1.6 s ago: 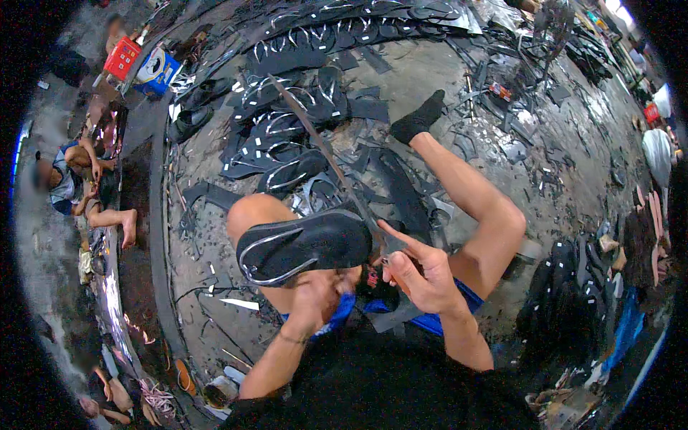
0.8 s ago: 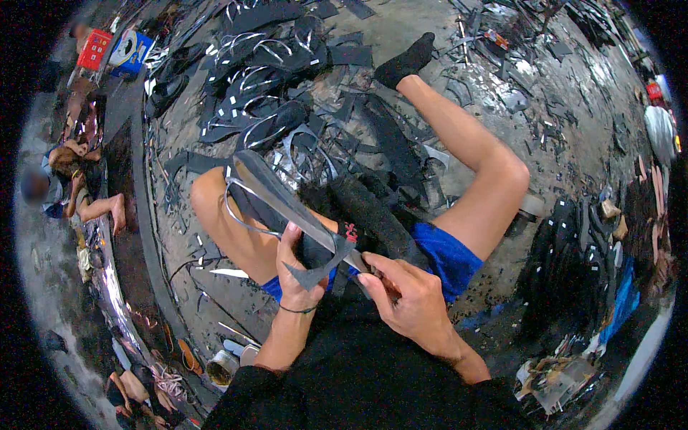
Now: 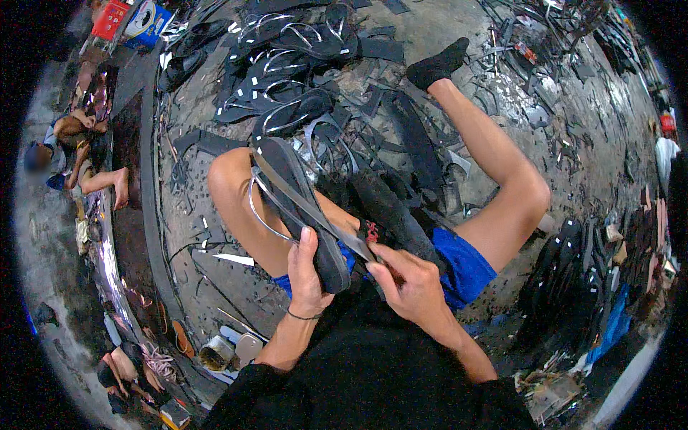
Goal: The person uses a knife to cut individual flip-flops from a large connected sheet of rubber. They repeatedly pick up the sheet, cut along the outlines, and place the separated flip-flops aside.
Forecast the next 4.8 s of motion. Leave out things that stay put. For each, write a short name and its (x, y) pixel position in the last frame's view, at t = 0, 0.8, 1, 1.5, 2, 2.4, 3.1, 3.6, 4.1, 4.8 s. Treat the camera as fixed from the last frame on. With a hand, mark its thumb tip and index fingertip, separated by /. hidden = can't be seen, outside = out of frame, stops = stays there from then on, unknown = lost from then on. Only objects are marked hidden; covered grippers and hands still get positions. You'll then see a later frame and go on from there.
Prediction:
long knife with orange handle: (328, 228) (380, 104) (319, 142) (604, 218) (528, 237) (537, 227) stops
long rubber sheet of flip-flops: outside outside outside outside outside outside outside outside (462, 66) (509, 67)
black flip-flop with silver straps: (299, 212) (365, 232) (355, 236) (278, 46) (278, 46) (278, 46) (278, 46) (278, 46) hidden hidden
long dark rubber offcut: (389, 213) (389, 213) (389, 213) (389, 213) (406, 232) (452, 77) (421, 52) (405, 40) stops
left hand: (299, 227)/(322, 231) (346, 264)/(342, 199) (363, 225)/(358, 189) (306, 127)/(294, 79) (396, 215)/(414, 210) (405, 97)/(412, 47) (362, 65)/(353, 49) (363, 64)/(355, 47) (341, 93)/(344, 88) (429, 116)/(417, 125)
right hand: (373, 268)/(377, 247) (381, 232)/(387, 206) (373, 239)/(391, 212) (538, 229)/(550, 223) (501, 246)/(524, 249) (604, 162)/(616, 151) outside outside (515, 109)/(516, 111) (492, 178)/(494, 169)

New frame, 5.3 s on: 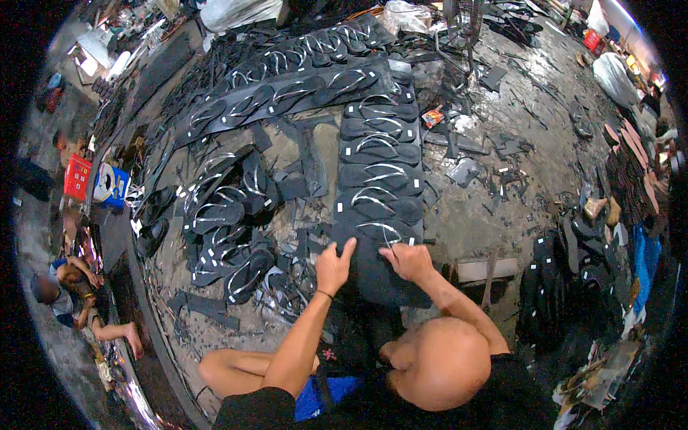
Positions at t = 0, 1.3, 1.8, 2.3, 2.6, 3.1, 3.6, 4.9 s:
long knife with orange handle: (488, 285) (488, 285) (488, 285) (488, 285) (488, 285) (488, 285) (485, 300) hidden
long rubber sheet of flip-flops: (380, 177) (410, 174) (426, 154) (407, 166) (393, 155) (442, 116) (427, 181) (419, 172)
left hand: (354, 245)/(341, 248) (361, 218)/(348, 227) (397, 249)/(378, 242) (359, 231)/(352, 229) (353, 234)/(343, 240) (391, 172)/(405, 148) (363, 285)/(355, 267) (333, 239)/(316, 236)
right hand: (381, 253)/(397, 256) (418, 275)/(425, 254) (462, 197)/(466, 208) (442, 228)/(448, 227) (411, 218)/(421, 226) (400, 213)/(407, 207) (479, 297)/(480, 291) (469, 338)/(474, 330)

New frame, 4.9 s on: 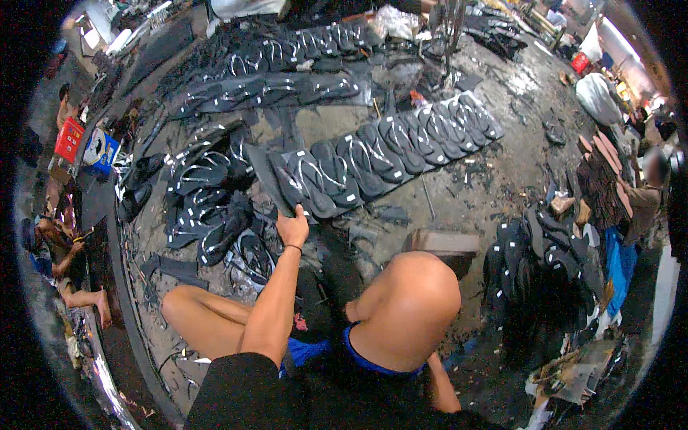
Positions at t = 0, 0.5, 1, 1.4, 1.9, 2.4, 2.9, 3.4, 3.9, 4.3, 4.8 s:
long knife with orange handle: hidden (456, 311) (299, 267) (267, 226) (256, 205) (347, 246) (300, 256) (290, 248) (283, 245) (238, 202) (264, 209)
long rubber sheet of flip-flops: (387, 150) (381, 143) (347, 174) (346, 172) (349, 172) (366, 168) (337, 186) (338, 192) (344, 193) (361, 182) (361, 182)
black flip-flop with silver straps: (301, 185) (301, 185) (301, 185) (301, 185) (301, 185) (285, 211) (246, 232) (260, 246) (263, 258) (253, 273) (198, 299)
short dark rubber strip: hidden hidden (250, 228) (258, 235) (248, 267) (212, 286) (212, 286) (212, 286) (212, 286) (212, 286) hidden
left hand: (303, 203)/(289, 201) (336, 184)/(335, 183) (267, 247)/(279, 267) (275, 258)/(283, 277) (193, 297)/(216, 302) (304, 229)/(312, 226) (254, 245)/(259, 243) (266, 268)/(271, 265) (272, 280)/(280, 275) (264, 311)/(267, 299) (151, 311)/(131, 291)
right hand: (433, 315)/(438, 308) (449, 307)/(446, 290) (328, 321)/(332, 309) (300, 292)/(307, 285) (273, 261)/(281, 263) (355, 314)/(359, 304) (333, 319)/(339, 307) (323, 298)/(334, 289) (317, 279)/(316, 268) (264, 240)/(273, 245) (285, 283)/(284, 270)

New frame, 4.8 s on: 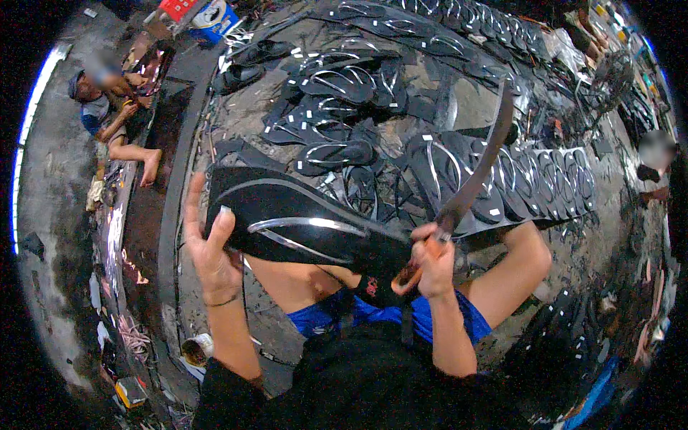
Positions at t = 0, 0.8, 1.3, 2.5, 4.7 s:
long knife with orange handle: (473, 183) (359, 296) (352, 271) (419, 235) (358, 289)
black flip-flop with silver straps: (306, 224) (323, 296) (358, 303) (389, 198) (327, 301)
left hand: (239, 215)/(216, 177) (296, 253)/(292, 229) (337, 284)/(329, 245) (359, 198)/(372, 191) (313, 249)/(320, 240)
right hand: (407, 248)/(409, 234) (400, 336)/(405, 317) (409, 312)/(415, 290) (433, 298)/(444, 281) (397, 325)/(406, 306)

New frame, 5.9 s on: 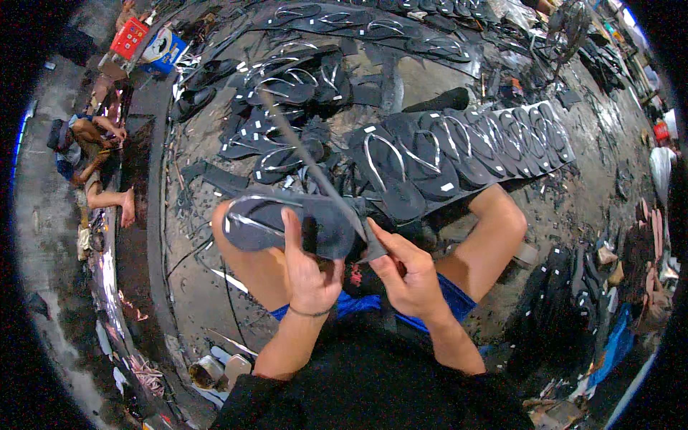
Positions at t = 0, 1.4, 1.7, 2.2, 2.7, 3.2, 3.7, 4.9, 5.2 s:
long knife with orange handle: (323, 183) (293, 216) (304, 189) (332, 298) (277, 223) (466, 233) (393, 207) (381, 169) (369, 144)
black flip-flop with silver straps: (288, 226) (290, 265) (314, 282) (287, 308) (297, 308) (302, 48) stops
black flip-flop with silver straps: (387, 172) (387, 172) (387, 172) (387, 172) (387, 172) (387, 172) (352, 154) (360, 187) (356, 188)
left hand: (292, 218)/(324, 211) (303, 284)/(314, 287) (301, 282)/(304, 260) (250, 245)/(258, 241) (284, 256)/(284, 236) (388, 185)/(396, 191) (364, 161)/(369, 172) (365, 196)/(379, 201) (359, 194)/(373, 200)
right hand: (370, 259)/(371, 219) (315, 220)/(316, 212) (326, 261)/(336, 245) (380, 331)/(381, 311) (334, 261)/(335, 239) (442, 280)/(446, 267) (397, 268)/(406, 258) (395, 214)/(396, 206) (398, 181)/(399, 175)

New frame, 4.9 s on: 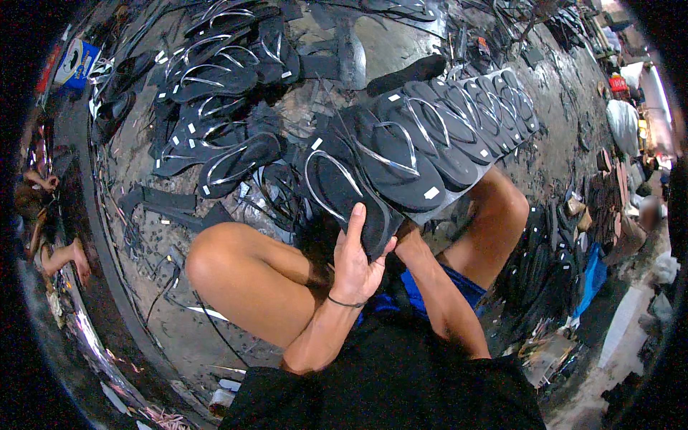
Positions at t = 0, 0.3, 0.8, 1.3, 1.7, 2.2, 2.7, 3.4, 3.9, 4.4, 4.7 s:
long knife with orange handle: (353, 156) (334, 128) (309, 95) (351, 311) (309, 296) (303, 141) (331, 316) (291, 302) (415, 143) (384, 272) (380, 270)
long rubber sheet of flip-flops: (435, 134) (436, 132) (453, 127) stops
black flip-flop with silver straps: (344, 193) (340, 196) (321, 228) (275, 269) (283, 280) (296, 287) (277, 341) (310, 357) (251, 328) (302, 244) (307, 262)
left hand: (356, 207)/(373, 209) (349, 206)/(365, 209) (342, 276)/(349, 255) (291, 310)/(313, 301) (300, 314)/(323, 310) (334, 330)/(330, 319) (194, 283)/(196, 264) (279, 321)/(262, 296) (210, 334)/(198, 288) (333, 242)/(341, 230) (347, 273)/(353, 259)
right hand: (379, 207)/(378, 197) (378, 169)/(376, 160) (334, 137)/(325, 134) (409, 333)/(401, 314) (371, 316)/(367, 296) (330, 217)/(330, 206) (391, 337)/(390, 320) (390, 321)/(385, 299) (476, 206)/(440, 191) (420, 317)/(426, 298) (422, 316)/(426, 298)

